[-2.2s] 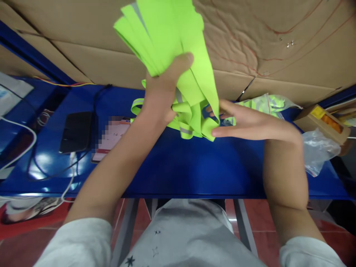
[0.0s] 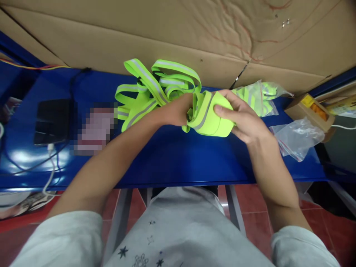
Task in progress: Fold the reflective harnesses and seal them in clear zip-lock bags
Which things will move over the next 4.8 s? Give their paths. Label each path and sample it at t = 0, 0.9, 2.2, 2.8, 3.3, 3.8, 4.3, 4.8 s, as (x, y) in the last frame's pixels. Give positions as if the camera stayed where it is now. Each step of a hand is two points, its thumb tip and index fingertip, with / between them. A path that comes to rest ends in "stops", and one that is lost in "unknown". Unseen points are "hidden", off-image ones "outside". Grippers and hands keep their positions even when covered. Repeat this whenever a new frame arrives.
neon yellow reflective harness: (210, 113) (190, 145) (190, 167) (187, 170) (195, 174) (196, 183) (198, 188) (201, 175)
clear zip-lock bag: (298, 136) (298, 136) (298, 136) (298, 136) (298, 136) (268, 134) (222, 144) (231, 149)
right hand: (212, 110)/(210, 99) (188, 157)/(184, 143) (192, 170)/(191, 169) (187, 192)/(184, 168) (247, 148)/(251, 132) (259, 157)/(259, 151) (216, 169)/(211, 168) (223, 169)/(215, 167)

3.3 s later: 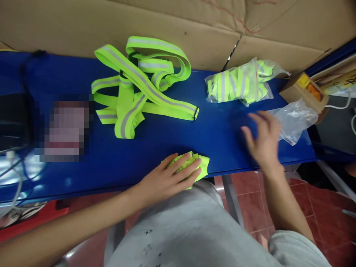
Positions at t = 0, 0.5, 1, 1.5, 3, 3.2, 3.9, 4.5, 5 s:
neon yellow reflective harness: (189, 168) (190, 178) (192, 182) (196, 168) (194, 152) (187, 149) (182, 149) (193, 159) (186, 149)
clear zip-lock bag: (294, 121) (264, 120) (215, 135) (225, 139) hidden (226, 98) (212, 100) (205, 116) (198, 122)
left hand: (183, 180)/(197, 174) (186, 193)/(196, 186) (191, 202)/(204, 195) (191, 183)/(202, 174) (194, 161)/(197, 136) (193, 159)/(187, 136) (182, 155)/(179, 132) (200, 178)/(174, 126) (189, 159)/(177, 133)
right hand: (241, 137)/(246, 119) (254, 144)/(254, 138) (210, 161)/(205, 160) (217, 161)/(210, 159) unknown

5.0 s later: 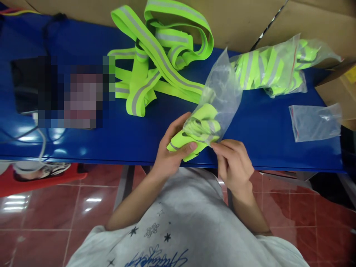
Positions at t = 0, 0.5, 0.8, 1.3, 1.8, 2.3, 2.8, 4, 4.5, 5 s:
neon yellow reflective harness: (196, 133) (197, 135) (205, 135) (210, 135) (222, 103) (204, 110) (200, 128) (200, 133) (199, 142) (198, 144)
clear zip-lock bag: (217, 100) (206, 106) (204, 109) (202, 116) (216, 103) (202, 109) (200, 120) (202, 128) (200, 136) (199, 138)
left hand: (198, 144)/(189, 115) (190, 135)/(184, 132) (196, 140)/(190, 138) (202, 143)/(197, 136) (223, 127)/(217, 95) (228, 101)/(219, 101) (222, 103)/(219, 101) (200, 98)/(215, 106) (209, 113)/(212, 104) (206, 116)/(213, 108)
right hand: (216, 153)/(207, 146) (186, 162)/(189, 143) (200, 154)/(197, 140) (210, 153)/(210, 136) (231, 99)/(240, 87) (232, 91)/(213, 91) (217, 123)/(213, 109) (226, 111)/(230, 113) (224, 114)/(225, 115) (222, 121)/(223, 119)

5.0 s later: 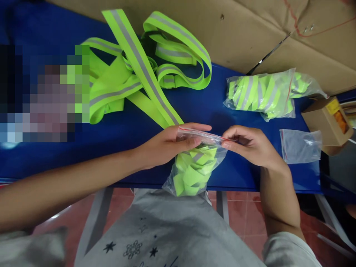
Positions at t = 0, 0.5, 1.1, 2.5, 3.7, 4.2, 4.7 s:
neon yellow reflective harness: (194, 169) (197, 168) (197, 164) (191, 165) (199, 163) (199, 165) (197, 168)
left hand: (205, 141)/(211, 130) (205, 145)/(213, 132) (202, 134)/(191, 140) (204, 144)/(202, 145) (201, 142)/(208, 138) (201, 146)/(210, 136) (201, 149)/(211, 136)
right hand: (220, 145)/(221, 143) (216, 148)/(219, 148) (215, 143)/(217, 142) (208, 151)/(211, 149) (209, 148)/(212, 147) (214, 146)/(215, 150) (211, 146)/(211, 151)

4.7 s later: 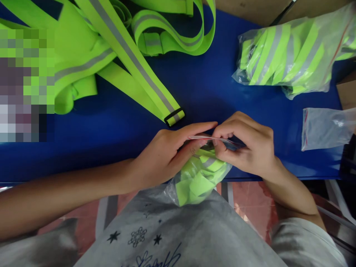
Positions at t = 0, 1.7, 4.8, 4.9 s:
neon yellow reflective harness: (198, 177) (341, 64) stops
neon yellow reflective harness: (114, 48) (114, 48) (176, 127) (175, 119)
clear zip-lock bag: (198, 172) (341, 69) stops
left hand: (205, 142)/(217, 124) (212, 145)/(212, 132) (171, 83)/(188, 91) (163, 80)/(154, 80)

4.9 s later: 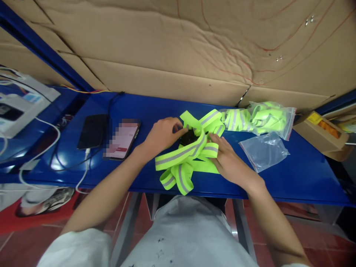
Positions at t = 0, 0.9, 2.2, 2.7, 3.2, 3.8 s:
neon yellow reflective harness: (190, 151) (212, 145) (197, 149) (226, 148) (225, 154) (206, 145)
left hand: (188, 130)/(183, 131) (202, 146)/(197, 152) (69, 66)/(85, 79) (72, 83)/(78, 87) (123, 96)/(116, 92) outside/(5, 76)
right hand: (209, 155)/(201, 145) (211, 169)/(220, 129) (343, 159)/(347, 154) unknown

